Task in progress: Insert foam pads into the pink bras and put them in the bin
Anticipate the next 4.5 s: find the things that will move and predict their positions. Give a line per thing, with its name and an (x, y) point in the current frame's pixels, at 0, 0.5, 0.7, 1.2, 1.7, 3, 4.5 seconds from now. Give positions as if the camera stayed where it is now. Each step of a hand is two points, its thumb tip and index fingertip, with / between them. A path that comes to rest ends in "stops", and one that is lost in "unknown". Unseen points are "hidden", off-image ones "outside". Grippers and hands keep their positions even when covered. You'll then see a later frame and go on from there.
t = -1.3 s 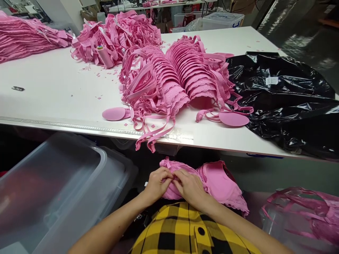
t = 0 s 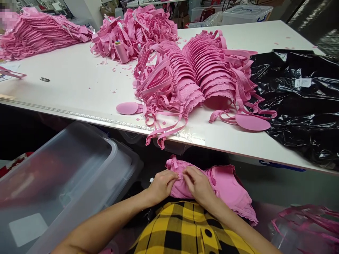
left hand: (176, 179)/(181, 181) (178, 180)/(183, 183) (180, 177)/(181, 176) (176, 184)/(185, 181) (183, 180)/(187, 181) (194, 199)/(192, 196) (186, 197)/(188, 203)
right hand: (185, 175)/(182, 178) (184, 174)/(186, 181) (184, 172)/(187, 179) (185, 174)/(188, 183) (185, 173)/(188, 182) (198, 199)/(190, 200) (190, 201)/(184, 204)

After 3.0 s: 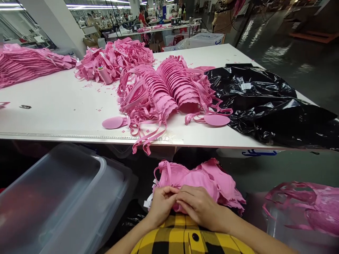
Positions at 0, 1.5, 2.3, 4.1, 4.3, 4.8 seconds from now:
pink bra: (196, 180) (191, 175) (192, 173) (193, 173) (193, 177) (193, 178)
left hand: (182, 195)/(180, 193) (175, 196)/(177, 200) (178, 196)/(178, 197) (177, 187)/(179, 185) (175, 191)/(179, 182) (178, 190)/(180, 183)
right hand: (182, 193)/(177, 196) (177, 198)/(173, 202) (179, 191)/(176, 196) (184, 195)/(182, 202) (192, 191)/(189, 190) (188, 196)/(184, 203)

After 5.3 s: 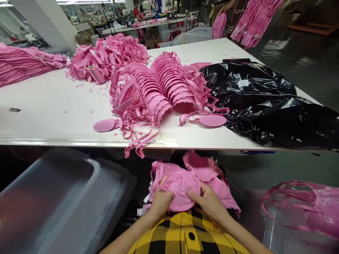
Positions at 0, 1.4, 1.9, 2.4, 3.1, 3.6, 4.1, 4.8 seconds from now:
left hand: (176, 190)/(178, 179) (179, 194)/(176, 191) unknown
right hand: (185, 190)/(183, 184) (181, 193)/(181, 201) (193, 176)/(192, 165) (193, 181)/(194, 179) (194, 186)/(190, 184) (190, 177)/(189, 183) (207, 182)/(195, 180) (217, 203)/(210, 194)

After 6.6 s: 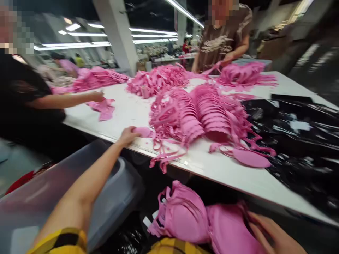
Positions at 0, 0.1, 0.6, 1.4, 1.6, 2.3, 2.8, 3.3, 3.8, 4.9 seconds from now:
pink bra: (205, 219) (204, 218) (224, 235) stops
pink oval foam pad: (141, 132) (137, 128) (199, 213) (252, 229) (266, 227) (262, 243) (261, 247) (249, 248) outside outside
left hand: (139, 134)/(135, 130) (136, 130)/(132, 128) (185, 202)/(189, 195) (242, 223)/(231, 208) (251, 219)/(241, 205) outside/(251, 224) (252, 251)/(254, 232) (255, 253)/(242, 242) (244, 253)/outside (250, 253)/outside

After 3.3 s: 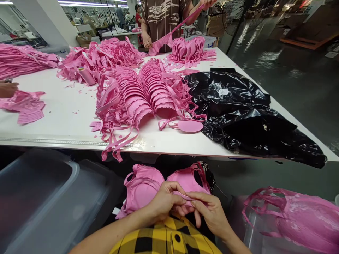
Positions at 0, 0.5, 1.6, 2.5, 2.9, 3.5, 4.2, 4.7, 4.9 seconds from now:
pink bra: (164, 183) (164, 183) (164, 183) (175, 194) (177, 190) (175, 189) (175, 195) stops
pink oval foam pad: (185, 198) (188, 204) (194, 206) (202, 186) (200, 187) hidden hidden hidden hidden
left hand: (190, 200)/(185, 196) (184, 204)/(195, 202) (190, 202)/(193, 203) (197, 188)/(200, 191) (200, 191)/(199, 193) (194, 194)/(193, 196) (191, 188)/(189, 182) (197, 190)/(190, 190) (199, 184)/(190, 189)
right hand: (190, 200)/(183, 197) (192, 202)/(190, 201) (190, 204)/(187, 206) (212, 187)/(204, 188) (208, 189)/(201, 192) (202, 194)/(196, 201) (206, 197)/(199, 203) (206, 198)/(201, 202) (206, 198)/(202, 203)

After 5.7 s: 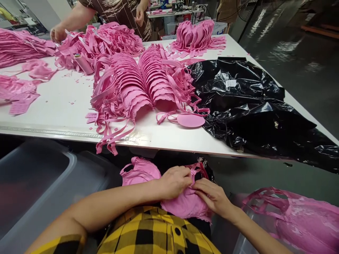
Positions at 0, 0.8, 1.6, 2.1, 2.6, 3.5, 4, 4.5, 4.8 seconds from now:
pink bra: (169, 194) (171, 194) (171, 193) (160, 177) (162, 191) (164, 190) (166, 196) (166, 193) (166, 188)
left hand: (191, 182)/(188, 184) (192, 187)/(192, 187) (189, 190)/(190, 189) (192, 193)/(191, 188) (185, 188)/(180, 182) (189, 187)/(181, 178) (195, 192)/(185, 194) (193, 183)/(186, 195) (195, 184)/(190, 198)

